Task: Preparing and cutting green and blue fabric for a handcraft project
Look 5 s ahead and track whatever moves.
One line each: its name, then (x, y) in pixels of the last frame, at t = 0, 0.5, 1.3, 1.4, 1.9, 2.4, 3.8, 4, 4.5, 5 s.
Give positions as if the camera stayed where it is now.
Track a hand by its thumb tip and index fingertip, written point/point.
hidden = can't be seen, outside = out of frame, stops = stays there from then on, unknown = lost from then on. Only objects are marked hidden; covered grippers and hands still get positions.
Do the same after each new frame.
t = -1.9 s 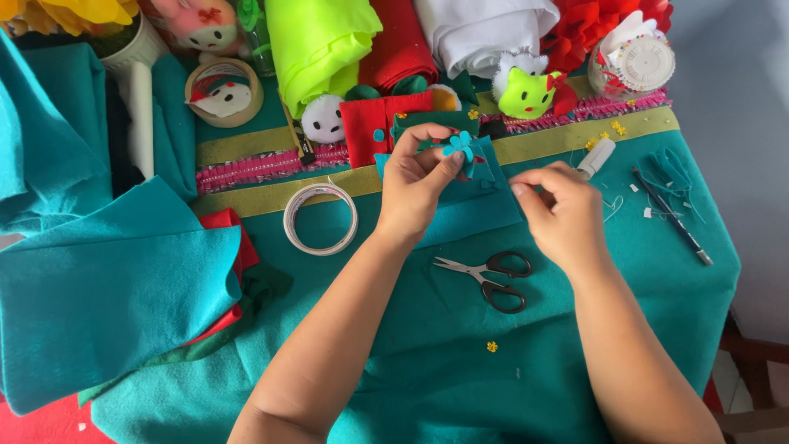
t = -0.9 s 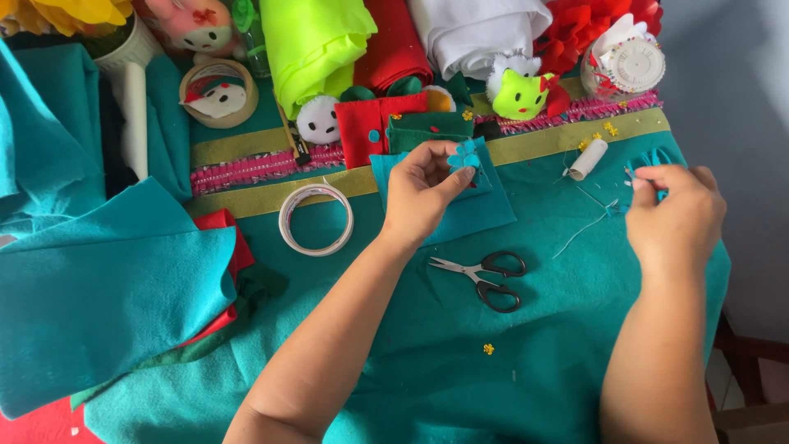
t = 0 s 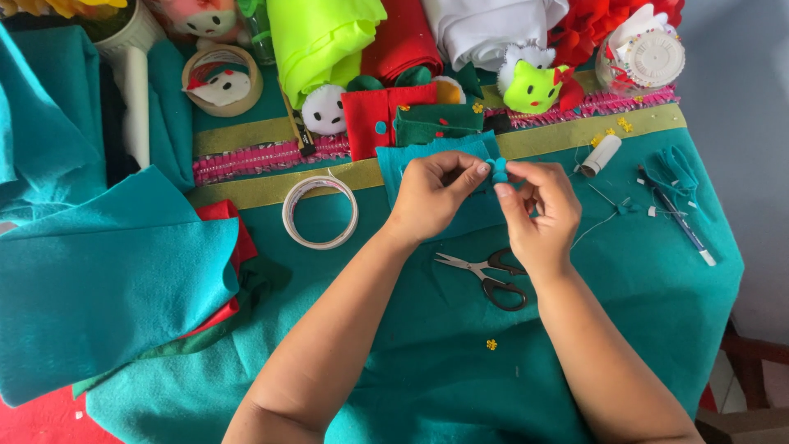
small teal felt flower: (497, 170) (504, 166) (513, 160) (512, 155) (489, 166) (493, 157) (495, 161) (497, 164) (499, 165) (501, 172)
small teal felt rectangle: (451, 152) (451, 152) (461, 168) (461, 168) (470, 180) (478, 186) (480, 198) (480, 199) (481, 200) (485, 205)
tiny yellow flower bead: hidden hidden (457, 179) (457, 179) (457, 179) (474, 186) (478, 195) stops
left hand: (484, 161)/(489, 169) (482, 174)/(481, 184) (456, 189)/(443, 158) (456, 188)/(445, 162) (461, 171)/(480, 152) (468, 175)/(474, 152) (489, 170)/(492, 174) (485, 165)/(489, 173) (487, 168)/(492, 175) (497, 185)/(499, 183)
right hand: (501, 179)/(508, 167) (515, 183)/(537, 151) (519, 169)/(525, 157) (519, 167)/(525, 160) (508, 168)/(508, 164) (513, 164)/(512, 163) (504, 176)/(510, 164) (502, 176)/(502, 174) (504, 173)/(506, 173) (507, 176)/(509, 166)

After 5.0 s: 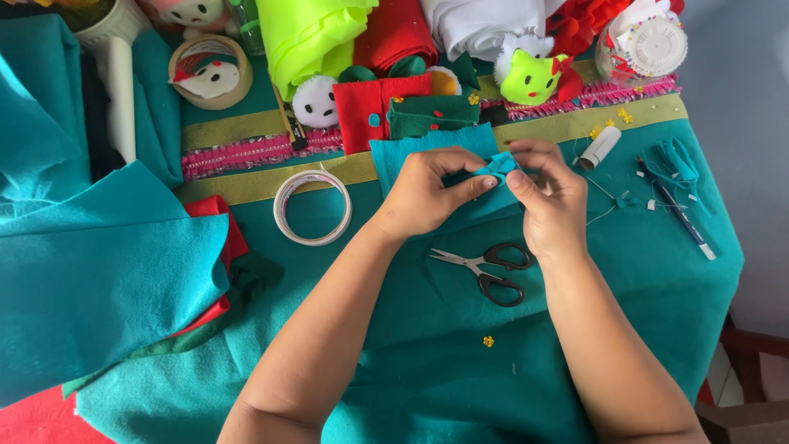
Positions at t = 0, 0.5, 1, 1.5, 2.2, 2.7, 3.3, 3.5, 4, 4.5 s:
small teal felt flower: (498, 165) (497, 161) (497, 168) (496, 166) (495, 161) (490, 154) (488, 152) (488, 156) (489, 165) (488, 165)
small teal felt rectangle: (481, 200) (482, 200) (479, 198) (479, 203) (476, 193) (469, 191) (468, 187) (471, 190) (471, 199) (468, 208)
left hand: (494, 179)/(495, 176) (493, 172)/(494, 167) (479, 149)/(463, 193) (501, 181)/(492, 176) (476, 154)/(485, 163) (471, 149)/(477, 154) (475, 154)/(475, 162) (480, 161)/(480, 166) (486, 184)/(481, 166) (487, 189)/(484, 174)
right hand: (504, 169)/(506, 159) (496, 172)/(500, 170) (493, 174)/(499, 176) (506, 165)/(505, 171) (506, 162)/(508, 156) (495, 175)/(498, 176) (494, 365)/(475, 352) (503, 349)/(480, 339) (501, 344)/(492, 338) (503, 179)/(493, 178)

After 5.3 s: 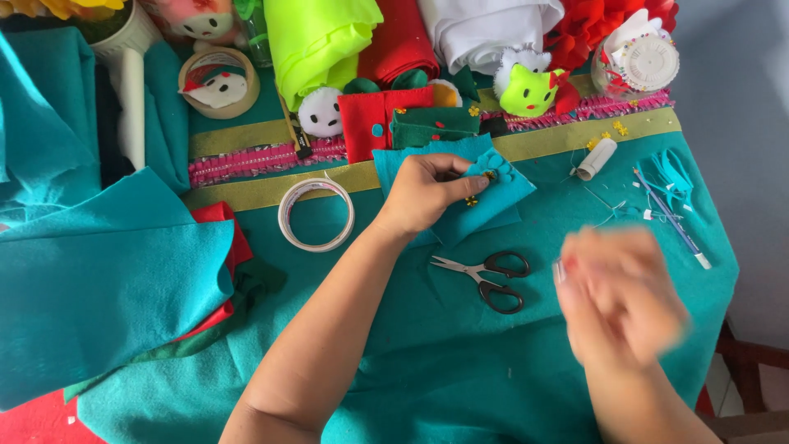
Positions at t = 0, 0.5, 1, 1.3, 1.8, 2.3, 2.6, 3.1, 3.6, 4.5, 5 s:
small teal felt flower: (492, 166) (484, 151) (470, 141) (474, 148) (467, 152) (469, 149) (472, 159) (483, 167) (485, 170) stops
small teal felt rectangle: (478, 201) (473, 189) (468, 179) (462, 189) (451, 195) (455, 190) (462, 194) (470, 201) (468, 209) stops
tiny yellow flower bead: (489, 176) (482, 163) (469, 151) (473, 161) (466, 159) (468, 158) (472, 168) (485, 178) hidden hidden hidden
tiny yellow flower bead: (471, 200) (462, 188) (461, 183) (461, 188) (459, 187) (493, 196) (512, 201) (544, 209) hidden hidden hidden
left hand: (483, 182)/(485, 174) (479, 170)/(478, 161) (464, 157)/(459, 157) (471, 165)/(468, 162) (459, 164)/(455, 162) (459, 166)/(455, 162) (466, 174)/(464, 167) (480, 182)/(476, 175) (477, 187)/(477, 172) (473, 186)/(477, 182) (451, 192)/(479, 177)

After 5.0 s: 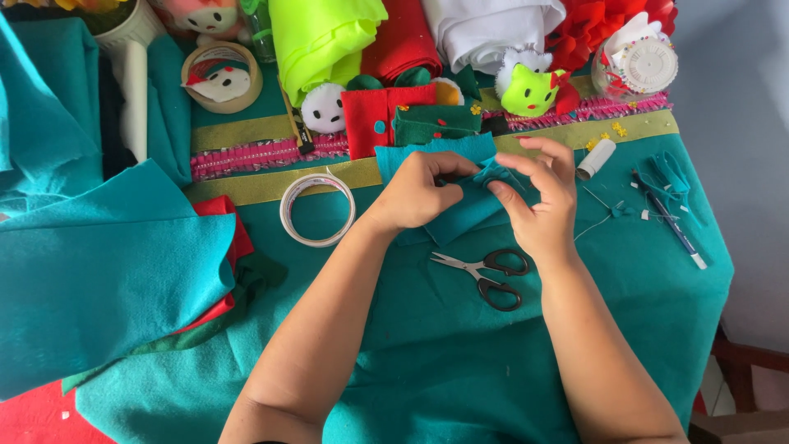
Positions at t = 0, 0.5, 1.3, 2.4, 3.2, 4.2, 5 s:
small teal felt flower: (492, 170) (496, 179) (470, 190) (480, 207) (464, 192) (459, 190) (525, 164)
small teal felt rectangle: (472, 205) (469, 203) (460, 200) (460, 191) (464, 185) (461, 177) (467, 176)
left hand: (452, 189)/(480, 174) (450, 217)/(481, 169) (460, 212)/(485, 181) (448, 199)/(473, 174) (468, 194)/(466, 186) (448, 212)/(445, 180) (452, 189)/(447, 179)
right hand: (491, 176)/(498, 164) (505, 179)/(511, 182) (478, 185)/(472, 190) (494, 190)/(492, 190) (482, 184)/(490, 185) (479, 187)/(487, 188) (544, 169)/(554, 162)

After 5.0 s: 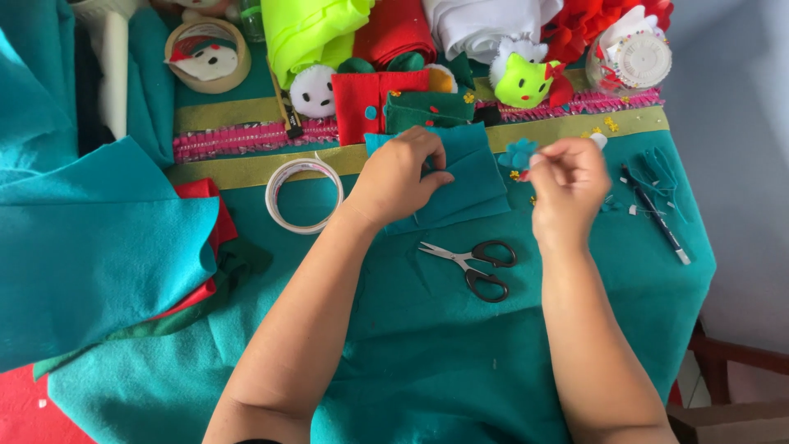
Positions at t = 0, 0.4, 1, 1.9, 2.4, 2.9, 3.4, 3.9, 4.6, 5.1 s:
small teal felt flower: (518, 155) (637, 115) (631, 131) stops
small teal felt rectangle: (459, 166) (455, 149) (437, 143) (421, 135) stops
black-handled scissors: (467, 261) (467, 261) (467, 261) (467, 261) (467, 261) (467, 261) (467, 261) (467, 261) (497, 260) (567, 246)
lime green felt sheet: hidden hidden hidden hidden hidden (558, 384) (511, 365) outside (270, 340) (269, 346)
left hand: (444, 179)/(439, 169) (436, 159)/(442, 155) (412, 128)/(426, 116) (442, 293)/(456, 254) (415, 284)/(407, 248) outside/(506, 324) (402, 362)/(413, 333) outside (477, 364)/(470, 289) (468, 395)/(490, 362)
right hand: (537, 161)/(547, 154) (667, 118)/(652, 112) (637, 174)/(640, 171) unknown

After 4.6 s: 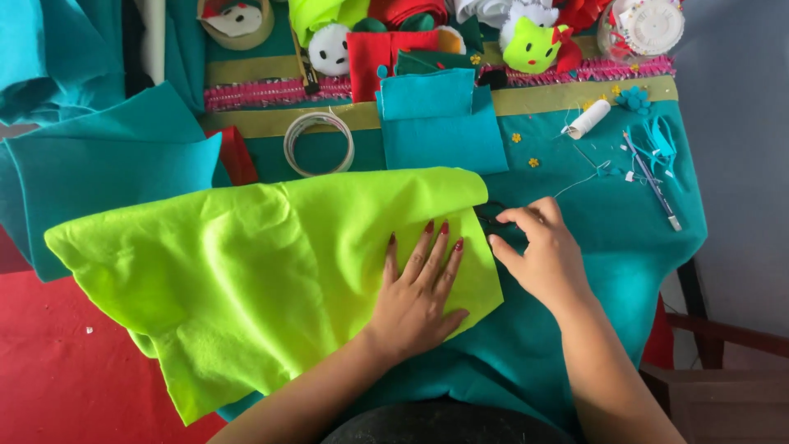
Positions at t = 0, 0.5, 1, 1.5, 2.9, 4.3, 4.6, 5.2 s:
black-handled scissors: (491, 217) (553, 204) stops
lime green felt sheet: (284, 277) (282, 281) (312, 292) (388, 347) (407, 368) (442, 325) (382, 318) (366, 284)
left hand: (467, 314)/(465, 244) (455, 336)/(477, 309) (441, 365)/(453, 342) (299, 420)/(281, 432) (346, 332)/(367, 319) (338, 364)/(336, 354) (240, 317)/(219, 289) (484, 249)/(470, 203)
right hand: (496, 240)/(504, 220) (519, 289)/(501, 246) (526, 357)/(502, 349) outside (547, 340)/(527, 342) (565, 198)/(555, 203) (514, 247)/(536, 264) (511, 201)/(523, 200)

